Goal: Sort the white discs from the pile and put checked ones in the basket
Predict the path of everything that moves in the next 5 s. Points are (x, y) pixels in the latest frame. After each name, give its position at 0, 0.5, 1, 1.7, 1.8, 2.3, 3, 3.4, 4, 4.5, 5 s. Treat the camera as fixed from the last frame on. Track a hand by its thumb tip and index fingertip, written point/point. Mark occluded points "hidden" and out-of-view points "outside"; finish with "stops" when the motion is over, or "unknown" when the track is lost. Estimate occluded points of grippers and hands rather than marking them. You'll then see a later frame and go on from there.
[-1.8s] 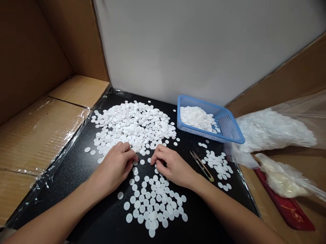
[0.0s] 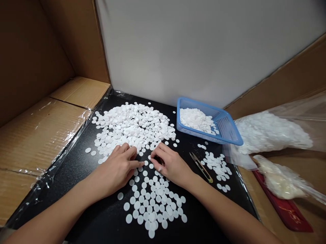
left hand: (132, 164)/(144, 165) (130, 156)/(138, 158) (132, 165)/(141, 166) (134, 172)/(146, 175) (134, 172)/(146, 177) (144, 174)/(152, 178) (164, 207)/(170, 167) (167, 224)/(179, 191) (152, 160)/(153, 159) (156, 178)/(159, 163) (148, 214)/(163, 174)
right hand: (153, 158)/(151, 160) (155, 156)/(153, 159) (158, 158)/(148, 155) (159, 153)/(159, 156) (165, 159)/(166, 161) (160, 166)/(159, 169) (216, 162)/(217, 165) (175, 154)/(172, 155) (158, 147)/(160, 150) (225, 159)/(225, 163) (219, 150)/(214, 149)

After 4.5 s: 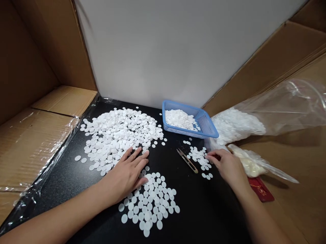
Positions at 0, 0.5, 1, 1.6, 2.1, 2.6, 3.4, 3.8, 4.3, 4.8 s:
left hand: (148, 178)/(150, 163) (143, 212)/(154, 173) (128, 151)/(136, 151) (136, 154)/(136, 158) (134, 149)/(137, 149) (130, 149)/(132, 150) (135, 156)/(138, 163) (137, 152)/(145, 149) (152, 202)/(159, 174) (140, 160)/(142, 164)
right hand: (207, 152)/(208, 156) (201, 145)/(197, 145) (147, 153)/(144, 154) (150, 155)/(150, 158) (148, 154)/(142, 155) (138, 153)/(136, 155) (159, 152)/(151, 151) (155, 158)/(144, 155) (151, 146)/(144, 145) (151, 166)/(145, 164)

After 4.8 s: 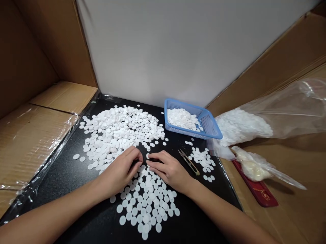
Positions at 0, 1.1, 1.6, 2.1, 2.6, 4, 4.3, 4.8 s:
left hand: (140, 161)/(142, 164) (146, 163)/(151, 156) (142, 152)/(145, 157) (139, 157)/(140, 163) (132, 153)/(136, 160) (135, 158)/(138, 158) (137, 162)/(146, 155) (138, 175)/(150, 172)
right hand: (151, 166)/(145, 164) (161, 155)/(162, 157) (154, 158)/(152, 159) (149, 148)/(149, 151) (152, 151)/(153, 153) (147, 147)/(147, 149) (148, 151)/(146, 153) (145, 145)/(142, 145)

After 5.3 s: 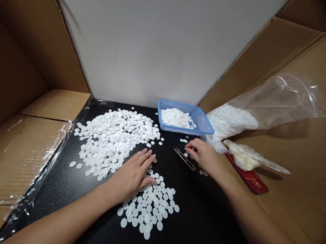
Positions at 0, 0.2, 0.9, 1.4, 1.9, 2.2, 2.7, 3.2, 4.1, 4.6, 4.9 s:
left hand: (156, 180)/(156, 157) (159, 189)/(159, 162) (153, 197)/(160, 181) (146, 168)/(152, 166) (145, 167)/(147, 148) (149, 172)/(151, 151) (153, 188)/(159, 179) (151, 178)/(155, 182) (136, 161)/(144, 154) (137, 159)/(145, 153) (151, 175)/(158, 160)
right hand: (186, 147)/(185, 151) (185, 149)/(184, 152) (150, 154)/(154, 157) (150, 150)/(147, 150) (152, 152)/(151, 151) (150, 154)/(149, 157) (148, 153)/(148, 158) (154, 155)/(156, 158) (155, 162)/(157, 163) (154, 157)/(154, 158) (189, 148)/(190, 151)

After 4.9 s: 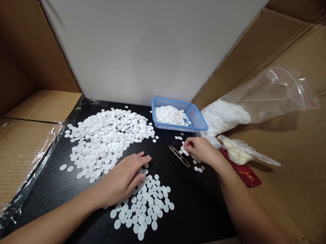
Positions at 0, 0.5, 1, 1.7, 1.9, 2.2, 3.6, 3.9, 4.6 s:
bunch of white discs: (143, 205) (143, 205) (143, 205) (143, 205) (143, 205) (143, 205) (143, 205) (143, 205) (140, 184)
left hand: (144, 175)/(152, 160) (145, 183)/(154, 175) (131, 157)/(137, 154) (127, 157)/(135, 144) (128, 158)/(136, 144) (125, 172)/(140, 147) (134, 175)/(147, 154) (138, 176)/(147, 158) (135, 187)/(142, 161)
right hand: (183, 146)/(184, 149) (154, 141)/(153, 145) (142, 158)/(142, 162) (148, 153)/(141, 152) (144, 156)/(139, 157) (147, 161)/(144, 163) (199, 145)/(194, 145) (174, 194)/(174, 160) (137, 194)/(134, 165)

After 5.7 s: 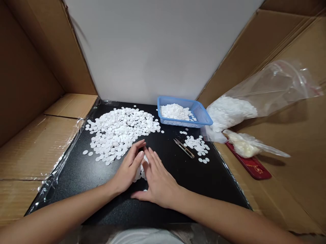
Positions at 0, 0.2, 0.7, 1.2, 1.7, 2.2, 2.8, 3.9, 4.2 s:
bunch of white discs: (142, 170) (141, 168) (138, 168) (177, 103) (171, 113) stops
small handful of white discs: hidden hidden hidden (141, 178) (141, 178) (146, 172) (149, 172) (175, 107) hidden
left hand: (142, 150)/(145, 141) (143, 145)/(148, 142) (137, 138)/(143, 144) (153, 166)/(159, 160) (145, 156)/(146, 155) (143, 177)/(148, 176) (145, 173)/(146, 175) (168, 242)/(199, 229) (122, 157)/(111, 137)
right hand: (133, 198)/(138, 153) (129, 179)/(130, 154) (126, 172)/(129, 167) (170, 101)/(170, 108) (163, 126)/(160, 129) (150, 164)/(152, 164) (144, 178)/(147, 172) (172, 105)/(169, 107) (124, 140)/(120, 144)

